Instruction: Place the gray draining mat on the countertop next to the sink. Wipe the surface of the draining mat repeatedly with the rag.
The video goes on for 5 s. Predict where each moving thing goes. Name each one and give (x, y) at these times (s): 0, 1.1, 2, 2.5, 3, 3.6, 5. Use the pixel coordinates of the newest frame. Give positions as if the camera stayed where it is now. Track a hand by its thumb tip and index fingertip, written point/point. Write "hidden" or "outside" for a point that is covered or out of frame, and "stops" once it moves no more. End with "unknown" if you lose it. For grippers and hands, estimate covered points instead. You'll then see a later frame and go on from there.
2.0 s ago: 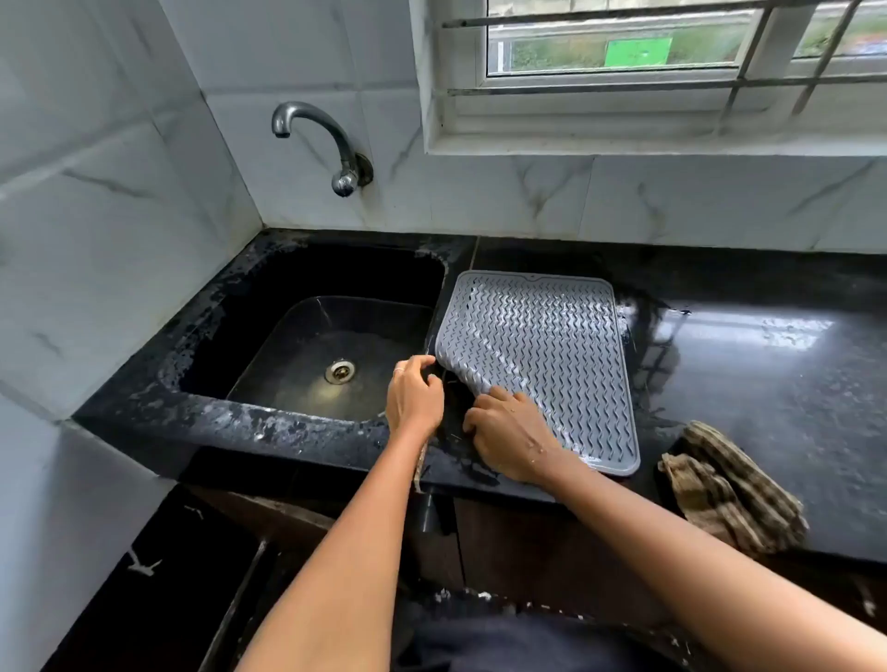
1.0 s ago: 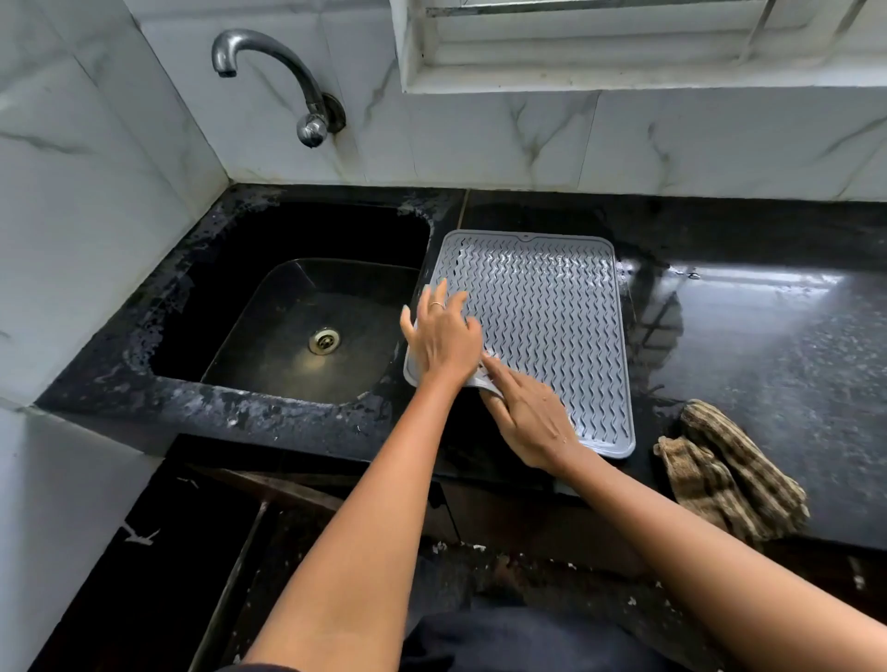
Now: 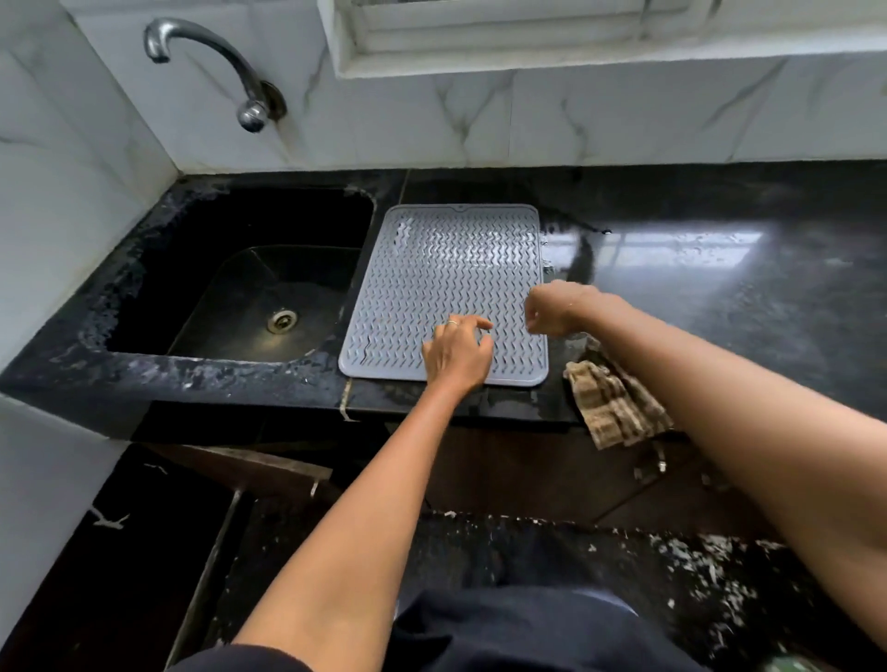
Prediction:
brown checked rag: (615, 399) (599, 321) (563, 308) (533, 293) (520, 166) (524, 194) (522, 214)
left hand: (486, 331)/(486, 324) (574, 294)/(565, 305) (545, 249)/(547, 269) (482, 247)/(480, 279) (487, 241)/(474, 218) (486, 242)/(473, 217) (485, 241)/(485, 222)
right hand: (532, 322)/(536, 325) (592, 295)/(595, 283) (537, 288)/(518, 294) (508, 287)/(508, 286) (521, 181)/(523, 155) (505, 202)/(500, 204) (506, 220)/(500, 215)

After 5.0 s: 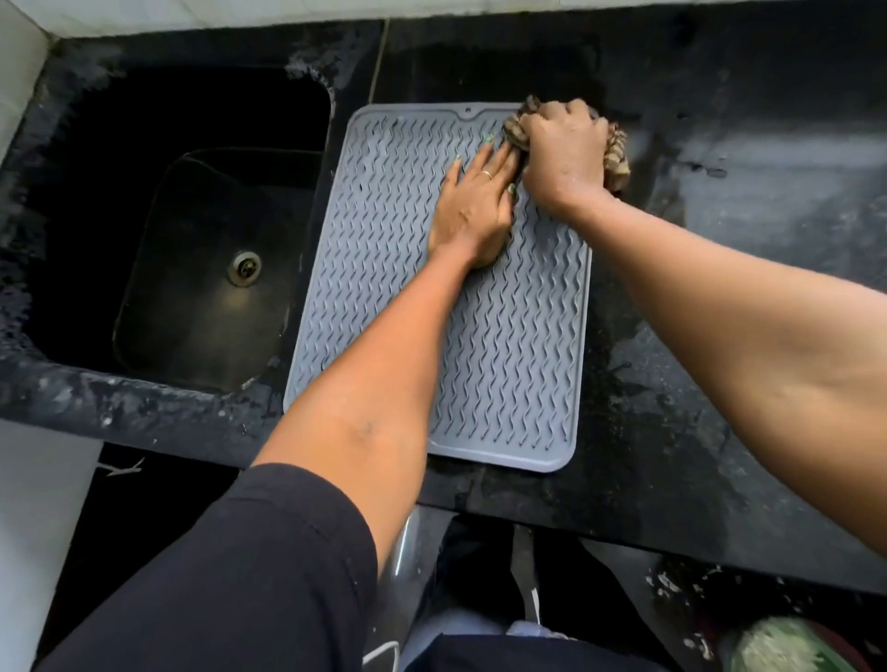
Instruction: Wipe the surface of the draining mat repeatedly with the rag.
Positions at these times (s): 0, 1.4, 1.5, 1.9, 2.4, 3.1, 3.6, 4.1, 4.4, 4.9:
brown checked rag: (571, 143) (562, 371) (565, 346) (585, 257) (570, 442) (539, 491) (524, 297) (534, 141) (526, 195) (541, 130)
left hand: (505, 187)/(508, 145) (505, 215)/(501, 173) (498, 233)/(494, 187) (485, 270)/(479, 223) (489, 281)/(480, 233) (467, 315)/(460, 272) (460, 275)/(449, 238) (449, 194)/(441, 148) (448, 192)/(443, 147) (441, 188)/(442, 146)
right hand: (543, 147)/(534, 131) (530, 368)/(513, 366) (533, 329)/(515, 322) (564, 258)/(548, 237) (533, 440)/(521, 427) (517, 497)/(496, 489) (529, 292)/(503, 287) (498, 153)/(498, 115) (486, 187)/(482, 180) (507, 130)/(503, 102)

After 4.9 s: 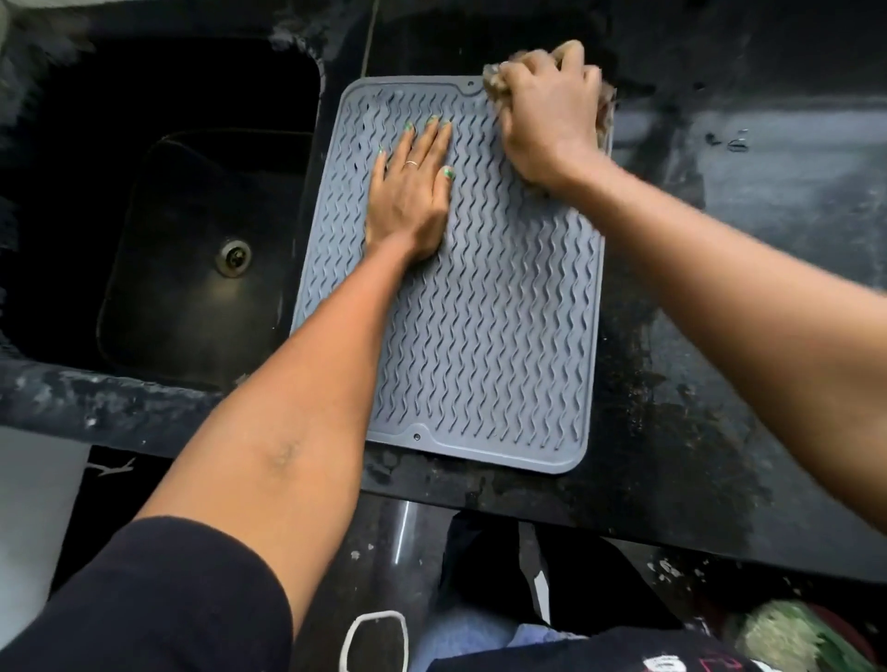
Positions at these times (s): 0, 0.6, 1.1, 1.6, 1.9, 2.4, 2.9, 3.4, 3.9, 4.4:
brown checked rag: (552, 100) (513, 250) (523, 162) (483, 290) (512, 240) (472, 233) (459, 426) (479, 397) (494, 340) (480, 102)
left hand: (443, 165)/(443, 120) (444, 167)/(444, 118) (442, 167)/(442, 119) (446, 196)/(437, 148) (429, 230)/(429, 181) (422, 267)/(419, 216) (407, 289)/(400, 241) (406, 290)/(399, 239) (403, 258)/(396, 220) (405, 144)/(396, 98)
right hand: (514, 100)/(510, 70) (481, 254)/(465, 241) (490, 168)/(483, 147) (476, 262)/(456, 267) (468, 247)/(462, 209) (457, 230)/(446, 209) (424, 443)/(423, 429) (461, 428)/(441, 404) (483, 309)/(461, 307) (441, 114)/(438, 81)

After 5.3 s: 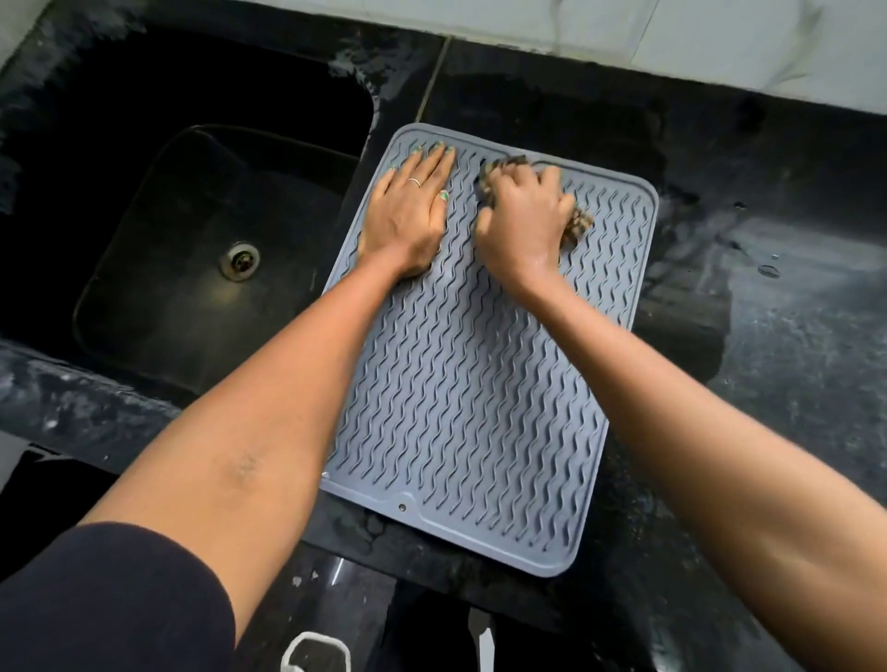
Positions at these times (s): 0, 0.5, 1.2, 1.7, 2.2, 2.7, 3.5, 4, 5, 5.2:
brown checked rag: (535, 201) (519, 182) (494, 236) (417, 413) (453, 349) (449, 360) (517, 385) (554, 368) (466, 141) (441, 100)
left hand: (438, 190)/(445, 144) (435, 189)/(441, 146) (428, 195)/(436, 158) (430, 216)/(434, 168) (409, 254)/(413, 207) (397, 281)/(400, 234) (393, 288)/(393, 239) (393, 278)/(396, 239) (414, 208)/(395, 152) (414, 206)/(402, 158)
right hand: (498, 209)/(494, 189) (489, 173)/(477, 141) (462, 224)/(453, 187) (384, 438)/(369, 425) (426, 360)/(413, 327) (408, 363)/(400, 318) (604, 344)/(628, 293) (507, 375)/(522, 323) (435, 142)/(414, 115) (437, 93)/(433, 83)

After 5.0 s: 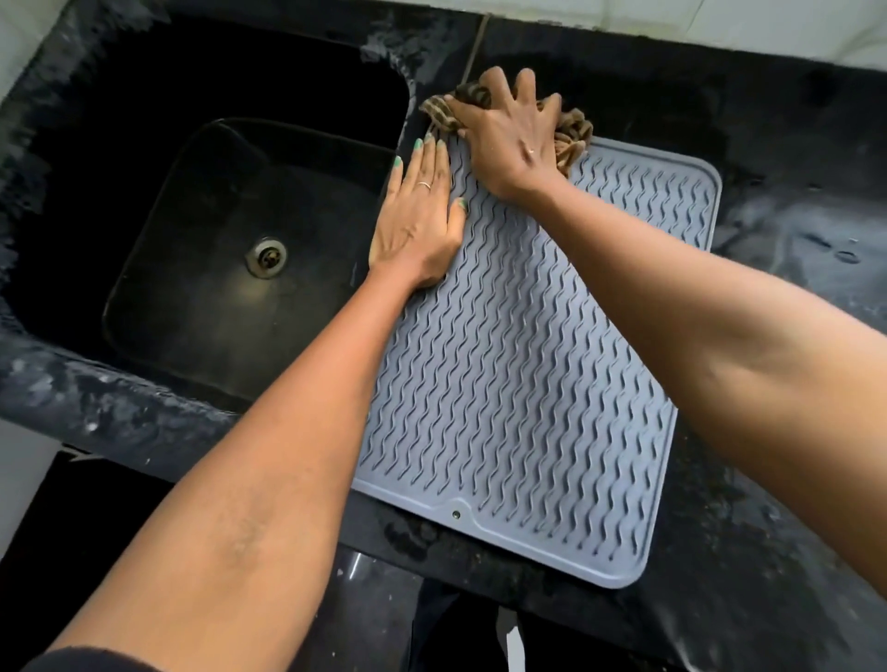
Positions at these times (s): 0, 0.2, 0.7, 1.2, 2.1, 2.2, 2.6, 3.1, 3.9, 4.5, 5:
brown checked rag: (510, 125) (484, 82) (542, 176) (514, 172) (474, 252) (453, 301) (478, 245) (435, 351) (429, 356) (468, 375) (509, 468)
left hand: (457, 198)/(436, 138) (456, 196)/(442, 145) (480, 122)/(486, 118) (471, 36)/(490, 124) (451, 55)/(492, 126) (450, 52)/(491, 126) (472, 151)/(477, 182) (487, 225)/(470, 175) (454, 280)/(447, 233) (457, 295)/(453, 226) (463, 300)/(462, 236)
right hand: (478, 126)/(455, 99) (482, 74)/(476, 64) (487, 178)/(478, 169) (465, 182)/(459, 148) (427, 256)/(405, 237) (407, 315)/(382, 298) (434, 246)/(403, 194) (380, 345)/(356, 328) (396, 353)/(366, 312) (427, 378)/(404, 352) (485, 462)/(459, 448)

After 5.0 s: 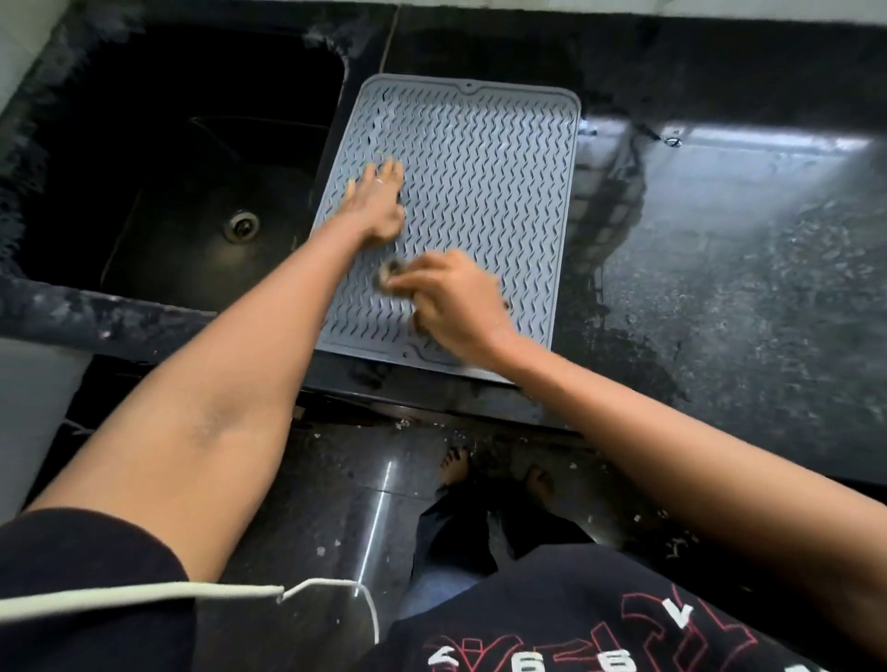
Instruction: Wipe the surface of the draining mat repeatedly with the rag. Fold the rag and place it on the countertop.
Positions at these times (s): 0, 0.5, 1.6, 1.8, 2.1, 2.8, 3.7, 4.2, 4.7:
brown checked rag: (432, 296) (468, 375) (521, 184) (506, 198) (512, 200) (483, 200) (412, 57) (486, 54) (604, 68)
left hand: (398, 208)/(393, 161) (423, 212)/(398, 167) (489, 103)/(495, 123) (470, 108)/(483, 133) (406, 119)/(379, 110) (426, 95)/(506, 154) (459, 109)/(425, 89) (463, 118)/(422, 79) (465, 116)/(420, 80)
right hand: (412, 290)/(395, 287) (458, 361)/(463, 376) (533, 134)/(527, 129) (502, 192)/(495, 169) (515, 175)/(507, 167) (461, 134)/(482, 110) (413, 78)/(367, 38) (471, 67)/(456, 62) (589, 92)/(548, 80)

